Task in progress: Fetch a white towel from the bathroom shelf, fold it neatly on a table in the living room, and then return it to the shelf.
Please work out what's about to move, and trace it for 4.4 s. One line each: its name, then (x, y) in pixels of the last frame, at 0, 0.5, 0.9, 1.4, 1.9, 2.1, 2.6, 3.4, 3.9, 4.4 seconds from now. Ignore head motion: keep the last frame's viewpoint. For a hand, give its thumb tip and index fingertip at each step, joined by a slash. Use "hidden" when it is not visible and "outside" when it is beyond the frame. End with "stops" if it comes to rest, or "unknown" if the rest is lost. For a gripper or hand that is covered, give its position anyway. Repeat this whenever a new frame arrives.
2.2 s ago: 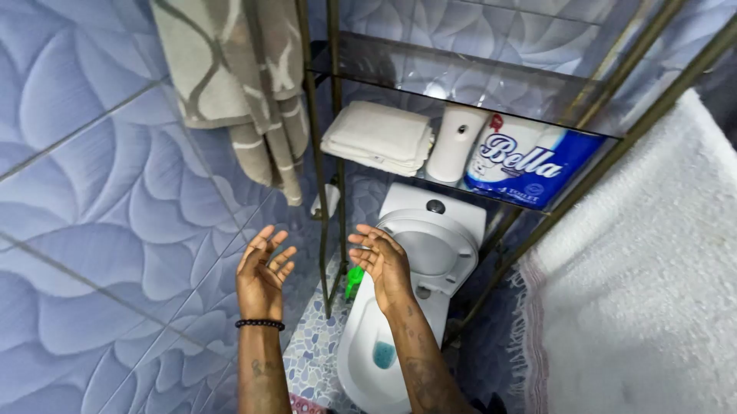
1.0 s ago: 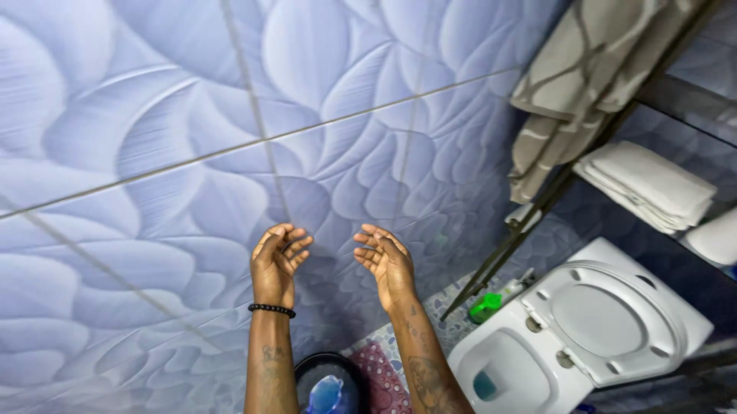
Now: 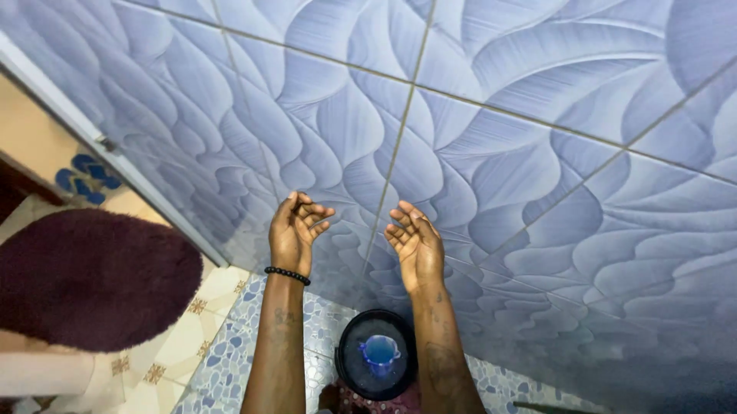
left hand: (290, 194)/(306, 202) (227, 222)/(250, 216) (121, 202)/(150, 192) (2, 175)/(40, 165) outside outside outside outside outside outside
right hand: (417, 216)/(404, 206) (359, 214)/(346, 208) (278, 179)/(267, 176) (201, 138)/(166, 149) (126, 119)/(89, 140) (96, 93)/(58, 114) (41, 95)/(8, 125) outside outside outside

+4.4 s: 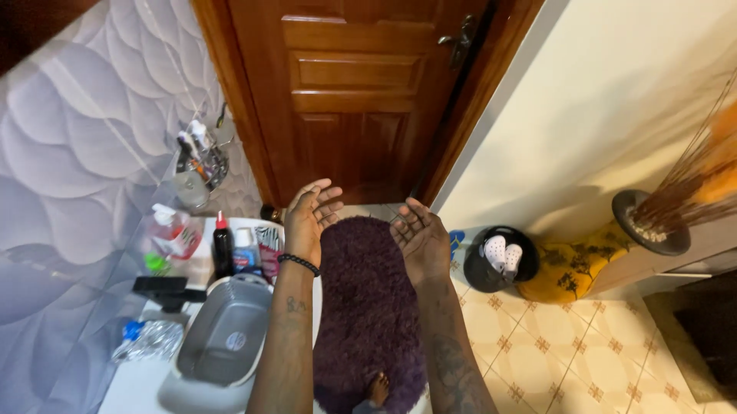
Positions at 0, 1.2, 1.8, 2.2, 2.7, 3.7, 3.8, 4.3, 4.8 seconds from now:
left hand: (313, 188)/(327, 182) (419, 98)/(428, 100) (488, 107)/(495, 113) (539, 133)/(547, 139) (635, 175)/(644, 185) outside outside outside outside
right hand: (431, 211)/(411, 203) (508, 142)/(498, 135) (564, 181)/(557, 171) (615, 224)/(607, 212) (734, 308)/(716, 280) outside outside outside outside

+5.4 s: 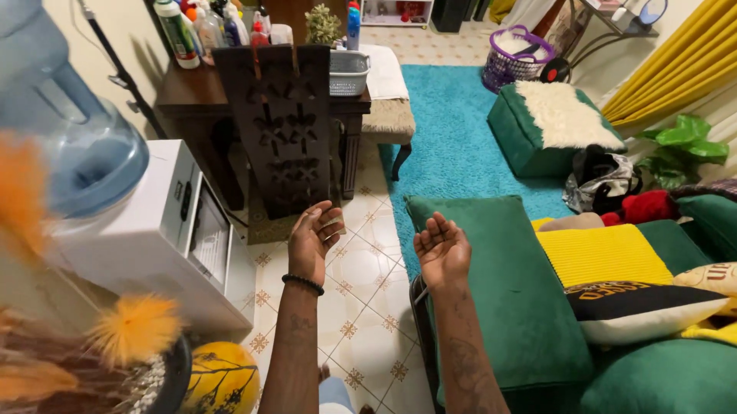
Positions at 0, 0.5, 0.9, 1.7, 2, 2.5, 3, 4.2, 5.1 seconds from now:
left hand: (316, 211)/(328, 204) (328, 156)/(340, 153) (314, 102)/(325, 100) (324, 58)/(333, 59) (338, 53)/(345, 53) (346, 56)/(352, 53) (357, 29)/(363, 26) (431, 7)/(438, 8) outside
right hand: (452, 223)/(437, 217) (447, 183)/(436, 176) (420, 139)/(410, 132) (420, 86)/(412, 82) (428, 71)/(419, 67) (441, 73)/(434, 71) (443, 52)/(438, 50) (495, 34)/(491, 33) (540, 26)/(537, 25)

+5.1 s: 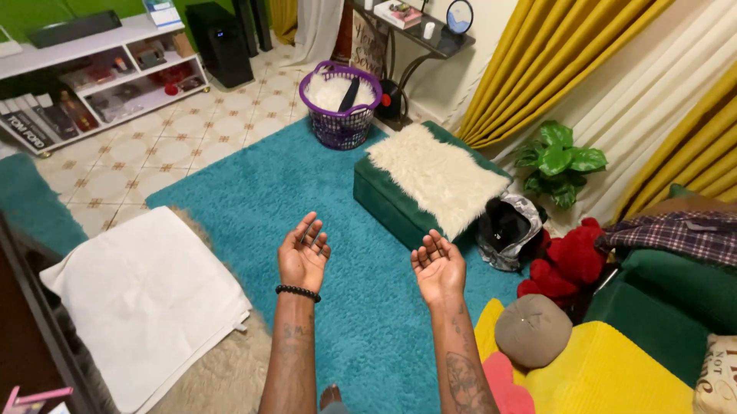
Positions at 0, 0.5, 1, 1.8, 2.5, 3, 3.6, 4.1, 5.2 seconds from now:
left hand: (298, 228)/(312, 216) (294, 174)/(307, 166) (296, 159)/(306, 151) (303, 159)/(313, 151) (306, 143)/(311, 135) (284, 136)/(289, 129) (224, 97)/(230, 90) (173, 94)/(180, 90) (88, 98)/(86, 97)
right hand: (444, 241)/(434, 234) (429, 199)/(420, 194) (419, 167)/(409, 163) (409, 156)/(399, 154) (404, 127)/(393, 126) (379, 119)/(370, 120) (326, 88)/(317, 89) (278, 79)/(270, 81) (166, 54)/(157, 60)

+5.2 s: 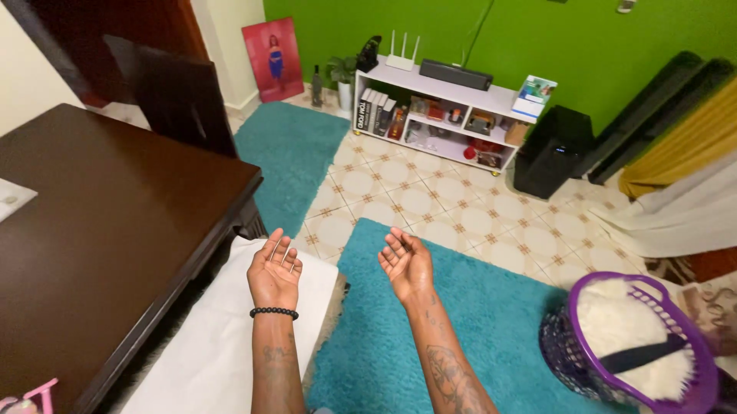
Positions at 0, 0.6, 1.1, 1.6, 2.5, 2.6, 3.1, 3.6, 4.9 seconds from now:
left hand: (268, 244)/(280, 230) (189, 219)/(203, 205) (155, 237)/(166, 221) (171, 261)/(174, 250) (244, 367)/(243, 360) (252, 374)/(250, 369) (268, 390)/(272, 384) (271, 393)/(280, 398) (274, 405)/(281, 406)
right hand: (407, 235)/(394, 231) (335, 200)/(325, 198) (293, 191)/(281, 192) (275, 177)/(264, 181) (297, 247)/(291, 252) (307, 254)/(303, 258) (315, 278)/(318, 283) (321, 283)/(325, 286) (329, 277)/(336, 283)

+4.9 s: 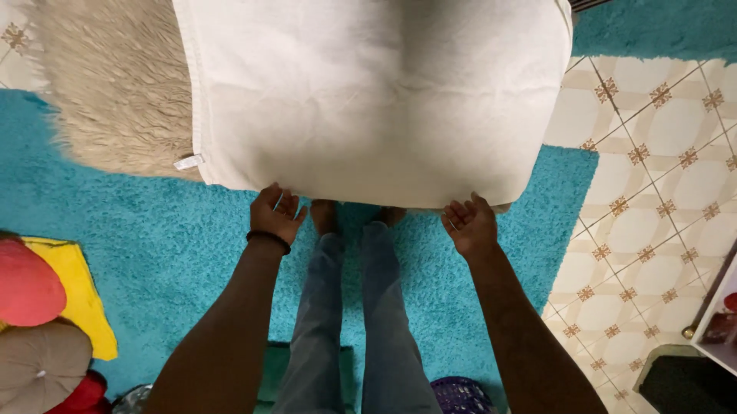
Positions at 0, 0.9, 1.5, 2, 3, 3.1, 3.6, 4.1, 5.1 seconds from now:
white towel: (371, 90) (371, 90) (377, 79) (393, 76) (489, 143) (495, 125) hidden hidden outside
left hand: (273, 186)/(279, 186) (287, 188)/(294, 191) (279, 171)/(292, 175) (199, 117)/(204, 123) unknown
right hand: (474, 195)/(466, 202) (486, 186)/(481, 192) (519, 161)/(531, 175) (598, 166)/(605, 169) outside outside unknown

